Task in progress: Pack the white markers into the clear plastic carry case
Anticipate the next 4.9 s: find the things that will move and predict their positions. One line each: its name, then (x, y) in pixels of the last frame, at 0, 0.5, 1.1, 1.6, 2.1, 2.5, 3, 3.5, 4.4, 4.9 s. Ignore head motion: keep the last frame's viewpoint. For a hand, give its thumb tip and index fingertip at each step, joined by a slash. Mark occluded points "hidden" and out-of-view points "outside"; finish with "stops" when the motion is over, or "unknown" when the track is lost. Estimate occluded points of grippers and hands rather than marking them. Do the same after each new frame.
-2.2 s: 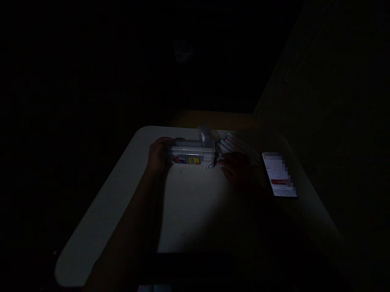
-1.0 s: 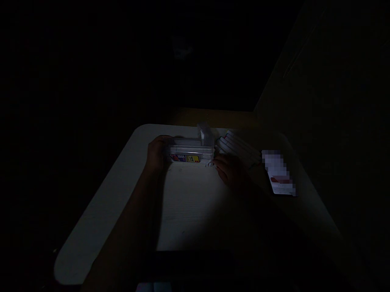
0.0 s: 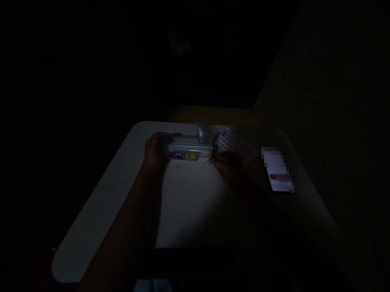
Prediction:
white marker: hidden (213, 161) (215, 160) (217, 160) (214, 161) (214, 162) (229, 158) (235, 145) hidden hidden
right hand: (216, 165)/(207, 159) (219, 159)/(221, 161) (222, 160)/(218, 157) (224, 163)/(219, 158) (220, 164)/(210, 159) (219, 164)/(212, 160) (234, 162)/(226, 155) (246, 152)/(242, 144) (231, 156)/(226, 148) (217, 163)/(209, 152)

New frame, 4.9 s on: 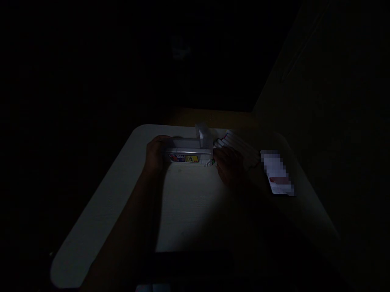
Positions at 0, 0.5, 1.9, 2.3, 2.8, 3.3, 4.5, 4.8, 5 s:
white marker: hidden (210, 157) (216, 161) (215, 162) (232, 149) (234, 144) hidden hidden hidden
right hand: (217, 165)/(209, 155) (218, 161)/(212, 158) (221, 165)/(216, 159) (219, 166)/(209, 158) (236, 155)/(232, 148) (237, 151)/(240, 142) (219, 167)/(208, 160) (219, 164)/(214, 161) (221, 163)/(217, 160)

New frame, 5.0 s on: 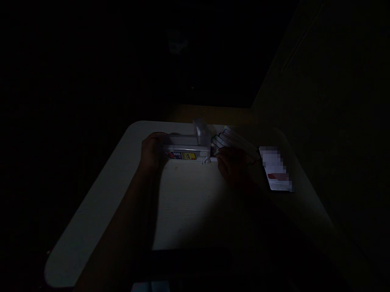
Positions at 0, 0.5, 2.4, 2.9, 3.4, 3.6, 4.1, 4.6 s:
white marker: (213, 160) (213, 161) (230, 146) (234, 143) (232, 144) stops
right hand: (219, 160)/(215, 157) (216, 163)/(209, 159) (239, 151)/(234, 143) (246, 148)/(244, 143) (240, 151)/(238, 147) (241, 150)/(239, 145) (240, 151)/(239, 141) (232, 155)/(232, 143)

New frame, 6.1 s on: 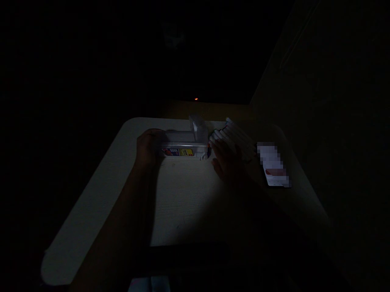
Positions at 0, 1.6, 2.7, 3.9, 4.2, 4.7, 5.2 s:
white marker: hidden (211, 157) (232, 137) stops
white marker: hidden hidden hidden hidden (204, 158) (209, 158) (215, 161)
right hand: (214, 160)/(211, 145) (217, 159)/(211, 153) (247, 145)/(246, 144) (211, 161)/(204, 156) (210, 161)/(208, 158) stops

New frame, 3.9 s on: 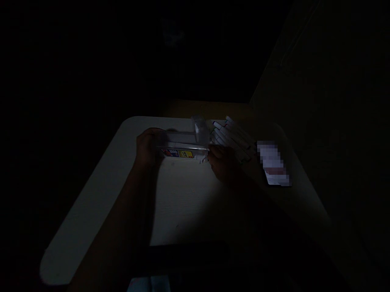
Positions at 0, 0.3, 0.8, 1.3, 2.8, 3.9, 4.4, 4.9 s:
white marker: hidden (203, 157) (209, 157) (215, 160) (231, 134) (229, 134) hidden hidden
white marker: hidden hidden hidden hidden hidden (202, 154) (217, 148) (243, 119)
right hand: (210, 160)/(203, 155) (209, 160)/(207, 157) (213, 160)/(209, 157) (211, 162)/(209, 156) (235, 145)/(235, 140) (210, 157)/(211, 157) (227, 150)/(224, 149) (250, 130)/(251, 126)

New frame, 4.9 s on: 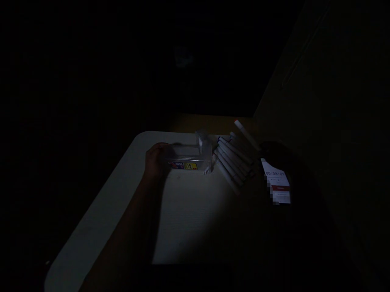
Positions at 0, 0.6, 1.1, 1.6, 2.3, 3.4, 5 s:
clear plastic carry case: (187, 157) (187, 157) (187, 157) (187, 155) (194, 147) (190, 150) (191, 150)
white marker: (247, 135) (243, 144) (243, 145) (243, 145) hidden hidden hidden
white marker: hidden hidden hidden hidden (215, 145) (238, 137) hidden
right hand: (254, 146)/(255, 142) (246, 150)/(248, 144) (213, 166)/(212, 160) (205, 162)/(205, 164) (216, 147)/(210, 136) (252, 140)/(255, 135) (235, 148)/(227, 146)

